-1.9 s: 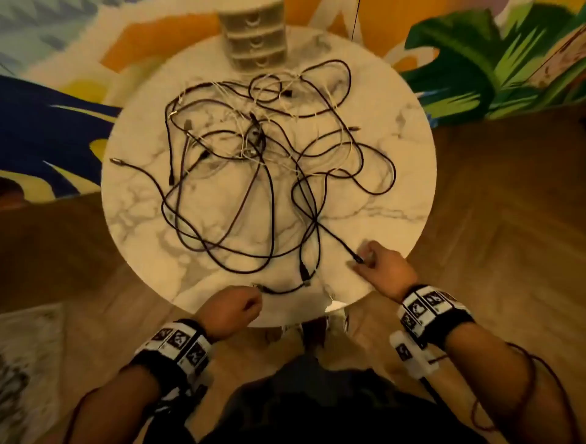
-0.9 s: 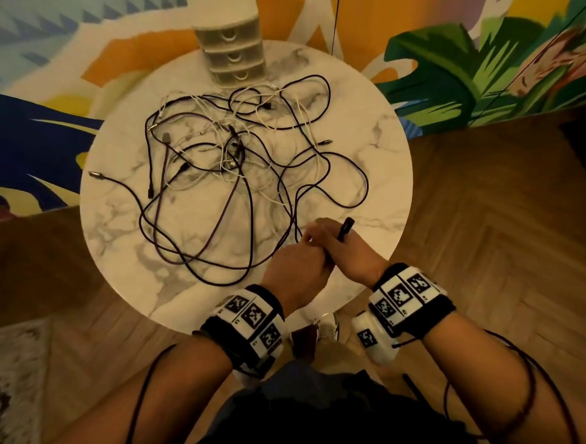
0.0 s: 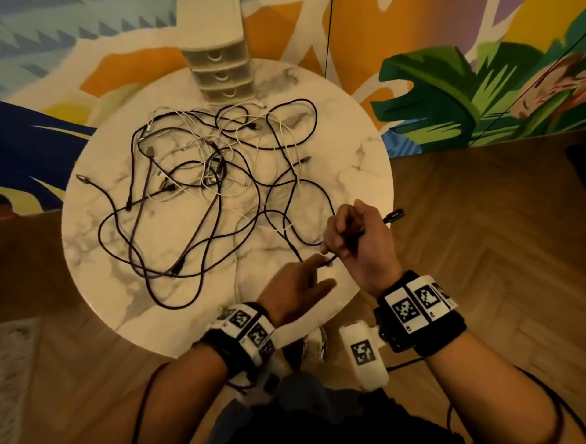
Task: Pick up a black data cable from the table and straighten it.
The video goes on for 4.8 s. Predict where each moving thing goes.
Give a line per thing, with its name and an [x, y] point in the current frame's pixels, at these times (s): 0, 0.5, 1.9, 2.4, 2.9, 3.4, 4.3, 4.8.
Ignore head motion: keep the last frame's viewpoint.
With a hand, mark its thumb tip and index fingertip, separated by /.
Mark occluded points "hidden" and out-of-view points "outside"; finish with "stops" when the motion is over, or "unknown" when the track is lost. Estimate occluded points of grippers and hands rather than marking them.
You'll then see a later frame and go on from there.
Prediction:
black data cable: [279, 220] [331, 230] [308, 186] [361, 191] [396, 153] [307, 188] [327, 167] [344, 178]
left hand: [333, 280]/[334, 266] [271, 245]/[271, 247] [257, 207]/[257, 209] [294, 231]/[292, 232] [269, 194]/[269, 199] [247, 184]/[250, 184] [235, 188]/[237, 188] [265, 207]/[268, 200]
right hand: [355, 202]/[342, 228] [439, 153]/[406, 201] [379, 145]/[340, 154] [293, 210]/[274, 224] [344, 158]/[309, 169] [341, 161]/[315, 191] [394, 139]/[360, 167] [278, 179]/[262, 196]

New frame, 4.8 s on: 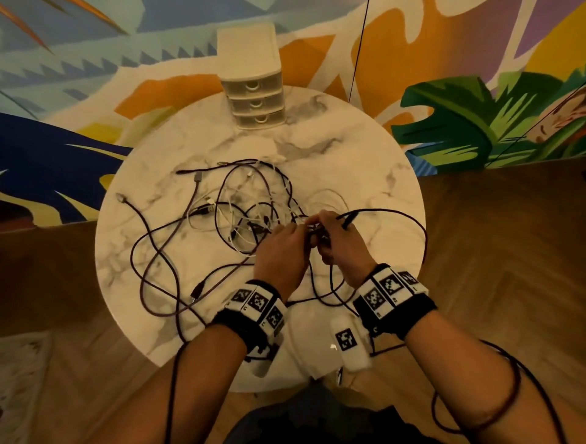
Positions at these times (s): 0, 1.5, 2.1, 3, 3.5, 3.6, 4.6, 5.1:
black data cable: [389, 211] [388, 164] [366, 191] [344, 173] [371, 171] [374, 169] [390, 225] [382, 249]
tangle of black and white cables: [247, 220] [241, 201] [238, 197] [254, 207] [259, 205] [247, 209] [247, 209] [256, 223]
left hand: [306, 236]/[307, 227] [305, 200]/[304, 198] [272, 187]/[278, 192] [262, 187]/[264, 203] [265, 185]/[261, 179] [299, 175]/[292, 196] [282, 211]/[278, 228] [254, 230]/[252, 216]
right hand: [323, 210]/[305, 225] [349, 163]/[340, 193] [288, 207]/[279, 216] [358, 180]/[365, 214] [352, 207]/[353, 228] [321, 222]/[327, 242] [317, 220]/[312, 247] [298, 263]/[304, 266]

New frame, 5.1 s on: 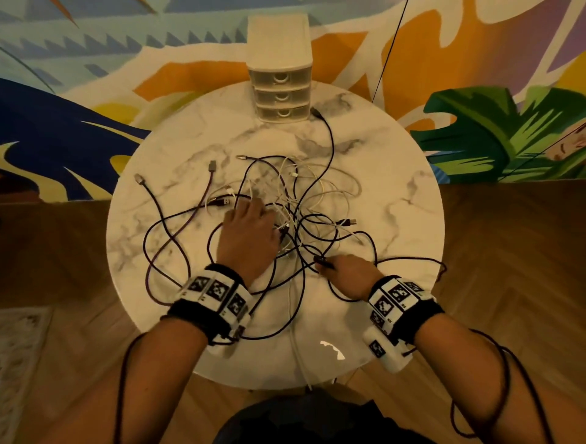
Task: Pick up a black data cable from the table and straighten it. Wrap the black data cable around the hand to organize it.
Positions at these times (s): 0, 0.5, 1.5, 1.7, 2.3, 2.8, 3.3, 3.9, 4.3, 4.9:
black data cable: [403, 258] [396, 267] [387, 309] [416, 221] [460, 286] [460, 217] [582, 298] outside outside outside
left hand: [276, 227]/[273, 213] [295, 209]/[305, 238] [341, 209]/[337, 219] [333, 170]/[323, 190] [433, 229]/[413, 224] [367, 222]/[356, 228] [559, 305]/[559, 312] outside outside outside
right hand: [316, 264]/[320, 267] [315, 253]/[331, 276] [369, 239]/[387, 274] [475, 226]/[464, 239] [458, 208]/[417, 214] [537, 198]/[492, 208] outside/[576, 296] outside outside [568, 280]/[564, 304]

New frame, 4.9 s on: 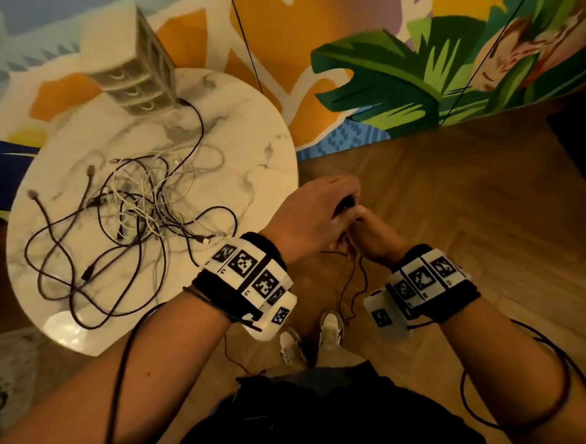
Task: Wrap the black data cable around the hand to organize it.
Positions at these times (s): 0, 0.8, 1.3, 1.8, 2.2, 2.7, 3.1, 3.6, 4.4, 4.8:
black data cable: [360, 270] [274, 292] [231, 302] [209, 289] [185, 290] [193, 267] [209, 293] [210, 284] [232, 250] [234, 205]
black USB cable: [179, 229] [179, 229] [160, 217] [182, 231] [161, 226] [166, 197] [185, 211] [189, 228] [205, 204] [208, 170]
left hand: [361, 212]/[352, 209] [194, 265]/[202, 241] [185, 235]/[186, 231] [150, 238]/[159, 224] [164, 243]/[163, 206] [127, 190]/[141, 198] [167, 213]/[168, 221] [182, 231]/[182, 239] [173, 214]/[178, 206] [170, 199]/[175, 200]
right hand: [337, 210]/[326, 233] [261, 236]/[253, 252] [215, 241]/[201, 238] [172, 236]/[173, 227] [157, 204]/[159, 241] [208, 179]/[188, 226] [174, 218]/[190, 252] [164, 213]/[174, 261] [228, 178]/[214, 198] [233, 121]/[219, 140]

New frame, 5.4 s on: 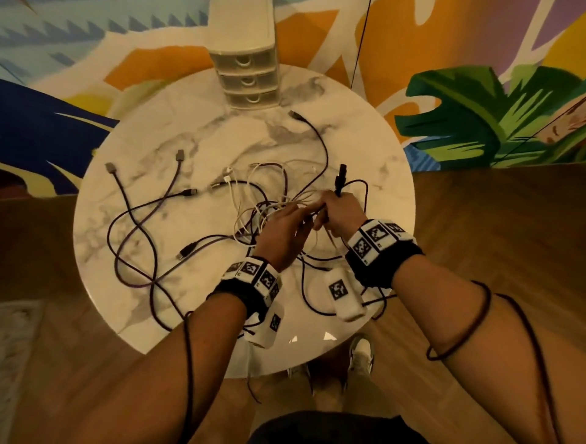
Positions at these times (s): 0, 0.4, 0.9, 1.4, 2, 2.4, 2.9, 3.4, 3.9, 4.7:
black data cable: [380, 298] [397, 215] [397, 243] [515, 276] outside [569, 264] outside outside [573, 271] [479, 329]
black USB cable: [362, 183] [330, 172] [354, 193] [570, 101] outside [569, 264] outside outside [573, 271] [479, 329]
tangle of black and white cables: [256, 215] [237, 198] [245, 210] stops
left hand: [308, 221]/[314, 212] [273, 201]/[273, 200] [360, 199]/[345, 180] [517, 132]/[499, 162] outside outside outside outside [579, 281]/[575, 265] [521, 260]/[504, 255]
right hand: [324, 191]/[311, 215] [404, 116]/[366, 142] [385, 156]/[357, 182] [558, 183]/[498, 208] outside [504, 270]/[516, 289] [527, 285]/[500, 305] [518, 288]/[505, 271] [574, 226]/[527, 237] [460, 270]/[478, 264]

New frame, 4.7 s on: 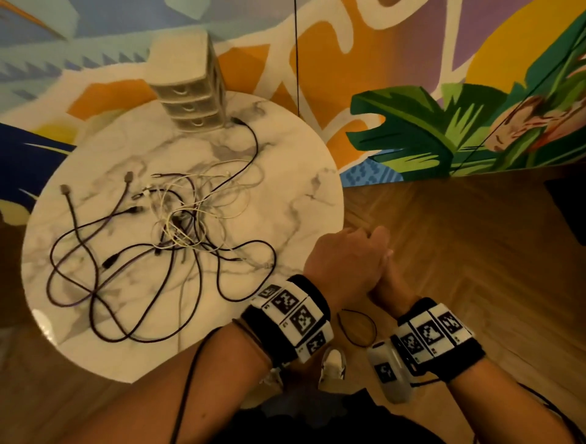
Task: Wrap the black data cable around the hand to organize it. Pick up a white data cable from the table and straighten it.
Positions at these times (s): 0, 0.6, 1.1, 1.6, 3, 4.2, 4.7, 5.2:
black data cable: [357, 314] [347, 295] [346, 304] [332, 301] [283, 275] [277, 258] [319, 232] [301, 232]
black USB cable: [357, 314] [347, 309] [346, 310] [339, 309] [283, 275] [277, 258] [319, 232] [301, 232]
white data cable: [215, 252] [215, 252] [215, 252] [214, 243] [255, 265] [260, 218] [273, 195] [280, 204]
tangle of black and white cables: [181, 224] [181, 224] [181, 224] [181, 224] [181, 224] [196, 220] [183, 224] [169, 223]
left hand: [387, 249]/[375, 246] [368, 242]/[357, 242] [377, 251]/[364, 246] [254, 254]/[252, 256] [244, 277]/[242, 279] [238, 238]/[237, 211] [143, 229]/[140, 214] [260, 237]/[263, 209]

